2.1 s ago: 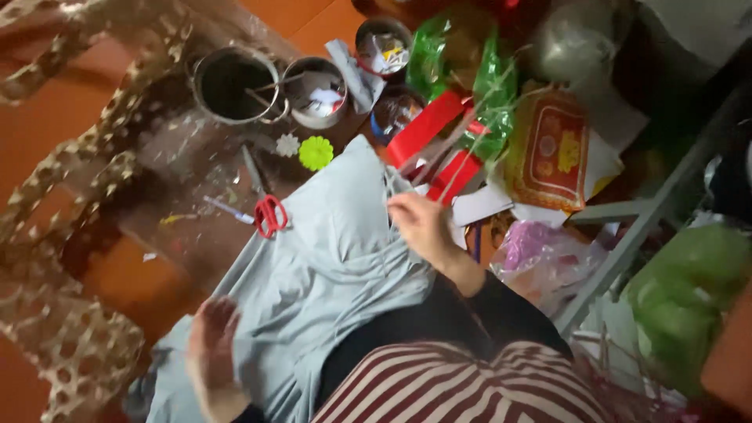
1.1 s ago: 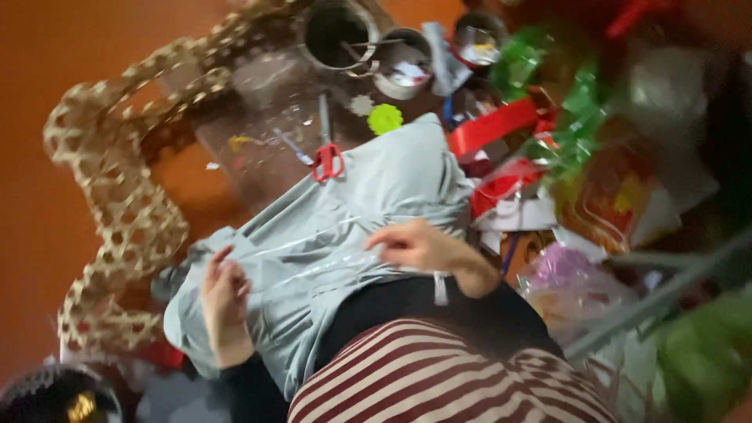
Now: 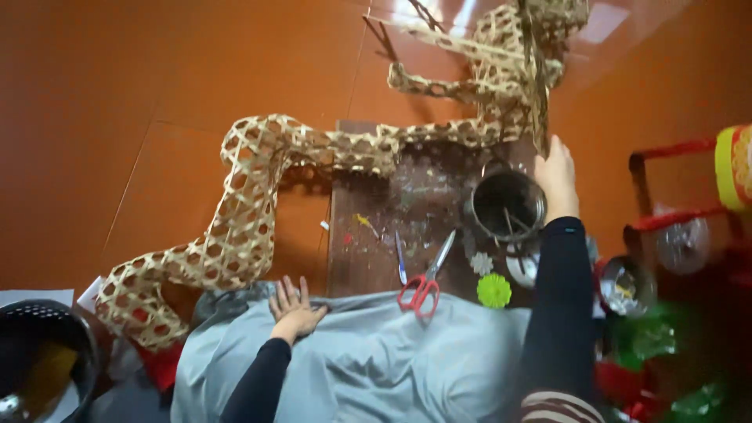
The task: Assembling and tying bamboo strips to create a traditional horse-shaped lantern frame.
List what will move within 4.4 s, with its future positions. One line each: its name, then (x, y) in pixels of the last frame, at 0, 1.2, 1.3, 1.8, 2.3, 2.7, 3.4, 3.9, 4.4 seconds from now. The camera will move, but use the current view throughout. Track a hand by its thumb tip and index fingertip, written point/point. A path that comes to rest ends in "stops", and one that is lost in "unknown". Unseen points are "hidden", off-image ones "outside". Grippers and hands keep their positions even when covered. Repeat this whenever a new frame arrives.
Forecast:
long woven bamboo leg piece: (535, 76) (462, 260) (374, 280) (376, 390) outside (486, 405) outside outside outside
left hand: (328, 307)/(300, 275) (266, 357)/(265, 338) (258, 363)/(260, 346) (337, 419)/(344, 395) (337, 421)/(348, 391) (238, 298)/(248, 289) (232, 282)/(247, 275) (232, 286)/(244, 279) (236, 279)/(248, 279)
right hand: (533, 153)/(549, 132) (399, 280)/(411, 256) (332, 317)/(341, 294) (369, 344)/(367, 323) (524, 330)/(511, 313) (605, 411)/(594, 373) (480, 379)/(484, 345) (467, 348)/(454, 318) (427, 339)/(423, 319)

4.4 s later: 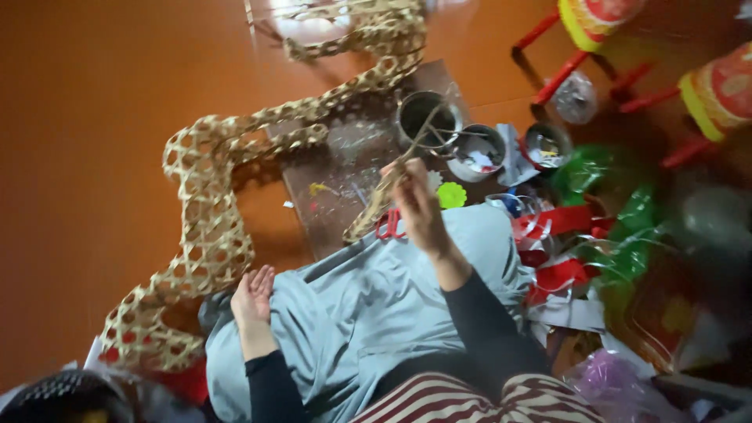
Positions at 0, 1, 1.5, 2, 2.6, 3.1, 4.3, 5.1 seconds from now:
long woven bamboo leg piece: (382, 197) (334, 253) (330, 278) (316, 308) (306, 319) (294, 330) (303, 289) (322, 296)
left hand: (244, 273)/(254, 270) (354, 264)/(344, 233) (353, 277)/(347, 242) (347, 283)/(351, 257) (342, 288)/(351, 260) (351, 295)/(359, 274) (325, 282)/(304, 253) (319, 272)/(330, 272)
right hand: (396, 183)/(387, 173) (386, 224)/(383, 214) (370, 245)/(360, 239) (363, 253)/(364, 246) (364, 258)/(359, 253) (366, 261)/(361, 245) (334, 235)/(322, 214) (322, 264)/(305, 241)

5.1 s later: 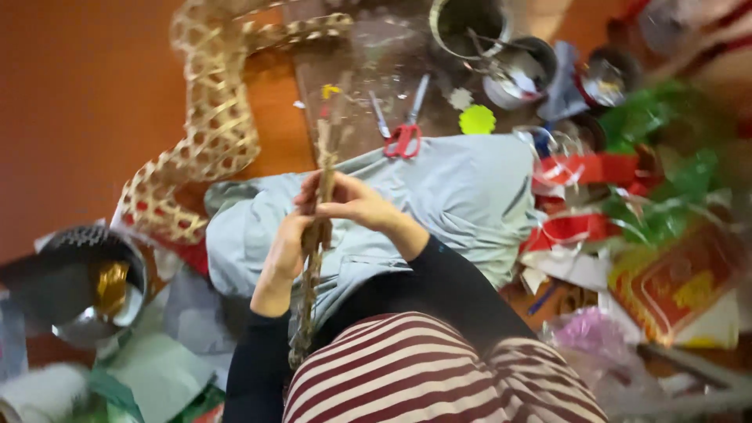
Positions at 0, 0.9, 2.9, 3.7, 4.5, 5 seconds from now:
woven bamboo horse frame: (217, 94) (217, 94) (217, 94) (217, 94) (81, 92) (40, 142)
long woven bamboo leg piece: (315, 241) (340, 240) hidden (386, 91) (242, 166) (202, 135)
left hand: (316, 215)/(328, 217) (358, 212)/(345, 209) (243, 183)/(257, 179) (250, 190)/(254, 182) (155, 169)/(57, 150) (132, 158)/(10, 146)
right hand: (318, 210)/(303, 182) (349, 150)/(340, 155) unknown

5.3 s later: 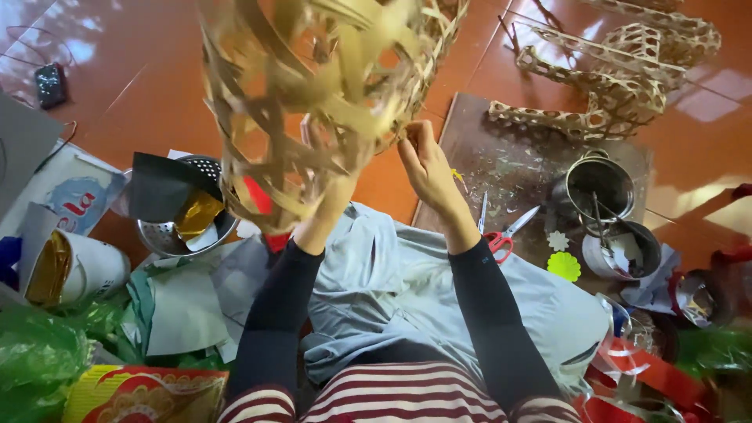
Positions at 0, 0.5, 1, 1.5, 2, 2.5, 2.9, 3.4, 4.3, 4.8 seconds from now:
woven bamboo horse frame: (347, 76) (353, 79) (347, 60) (314, 93) (313, 55) (312, 57) (310, 59) (297, 71) (338, 87) (337, 93)
long woven bamboo leg piece: (404, 132) (412, 162) (404, 176) (392, 147) (384, 147) (378, 151) (379, 150) (384, 143) (388, 145) (391, 176)
brown wooden work board: (529, 188) (529, 188) (529, 188) (529, 188) (546, 175) (566, 174) (578, 177) (556, 171) stops
left hand: (362, 156)/(364, 131) (360, 156)/(354, 146) (360, 139)/(314, 97) (349, 120)/(291, 91) (334, 142)/(262, 122) (317, 155)/(252, 132) (323, 155)/(250, 133) (339, 143)/(276, 116) (355, 139)/(327, 110) (357, 143)/(341, 122)
right hand: (401, 145)/(404, 134) (405, 171)/(412, 167) (387, 143)/(389, 144) (400, 132)/(392, 124) (426, 200)/(432, 188) (445, 195)/(448, 182) (459, 195)/(463, 184) (439, 181)/(441, 166) (383, 157)/(383, 132) (380, 153)/(379, 134)

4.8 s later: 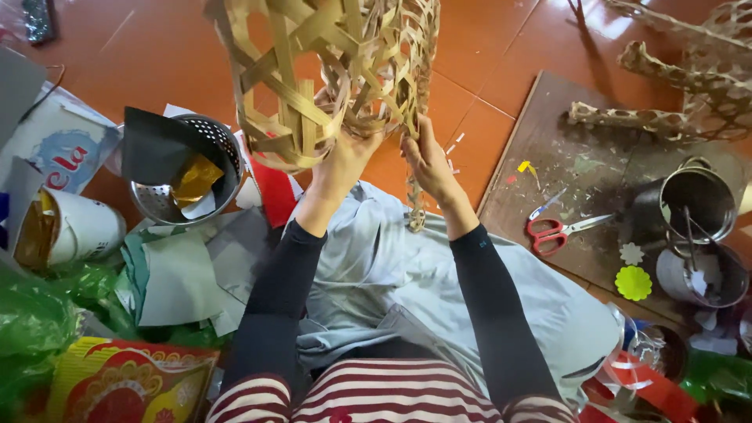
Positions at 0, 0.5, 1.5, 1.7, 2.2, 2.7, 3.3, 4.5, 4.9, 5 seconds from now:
woven bamboo horse frame: (364, 65) (355, 96) (355, 81) (350, 88) (413, 112) (446, 142) (438, 132) (445, 149) (454, 146) (452, 151)
long woven bamboo leg piece: (414, 165) (420, 158) (427, 149) (423, 153) (425, 249) (424, 252) (418, 250) (400, 250) (412, 247) (414, 252)
single white tying strip: hidden hidden hidden hidden hidden hidden hidden (647, 403) outside outside
left hand: (382, 127)/(367, 101) (391, 117)/(352, 83) (382, 117)/(331, 74) (383, 111)/(337, 71) (356, 151)/(342, 131) (388, 172)/(387, 175) (392, 172)/(386, 175) (391, 182)/(388, 181) (400, 178)/(398, 176) (403, 180)/(401, 177)
right hand: (405, 138)/(406, 116) (413, 129)/(417, 104) (421, 129)/(410, 122) (415, 130)/(415, 109) (392, 211)/(412, 181) (397, 209)/(420, 188) (407, 250)/(428, 217) (651, 400)/(648, 403) outside outside

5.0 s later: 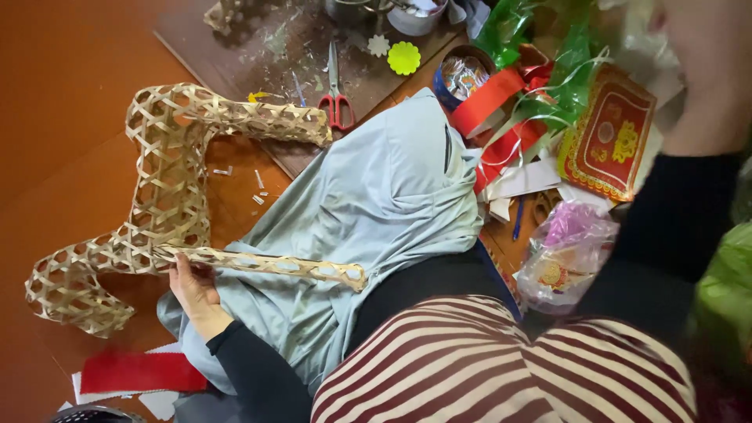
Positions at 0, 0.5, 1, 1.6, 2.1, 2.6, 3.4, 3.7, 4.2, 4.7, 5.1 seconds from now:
woven bamboo horse frame: (172, 188) (168, 206) (183, 194) (182, 194) (185, 185) (179, 192) (177, 207) (177, 211) (165, 221) (161, 222) (180, 215)
long woven bamboo leg piece: (268, 263) (285, 269) (293, 264) (295, 254) (304, 255) (298, 264) (294, 271) (291, 263) (283, 265) (284, 263) (292, 260)
single white tying strip: (640, 35) (345, 58) (198, 240) (216, 247) (213, 251) (209, 247) (193, 266) (200, 261) (192, 261) (210, 261) (210, 259)
left hand: (176, 252)/(179, 248) (186, 264)/(184, 260) (217, 269)/(206, 264) (229, 265)/(204, 252) (198, 268)/(200, 270) (201, 253)/(205, 259) (191, 262)/(198, 260) (202, 256)/(201, 264) (195, 266)/(185, 267) (190, 270)/(198, 277) (195, 258)/(211, 260)
right hand: (643, 10)/(650, 4) (357, 74)/(351, 69) (204, 236)/(208, 230) (213, 242)/(210, 243) (223, 237)/(224, 240) (212, 240)/(217, 236) (196, 260)/(193, 259) (198, 259)/(202, 258) (196, 254)/(192, 257) (205, 245)/(208, 241) (204, 240)/(207, 240)

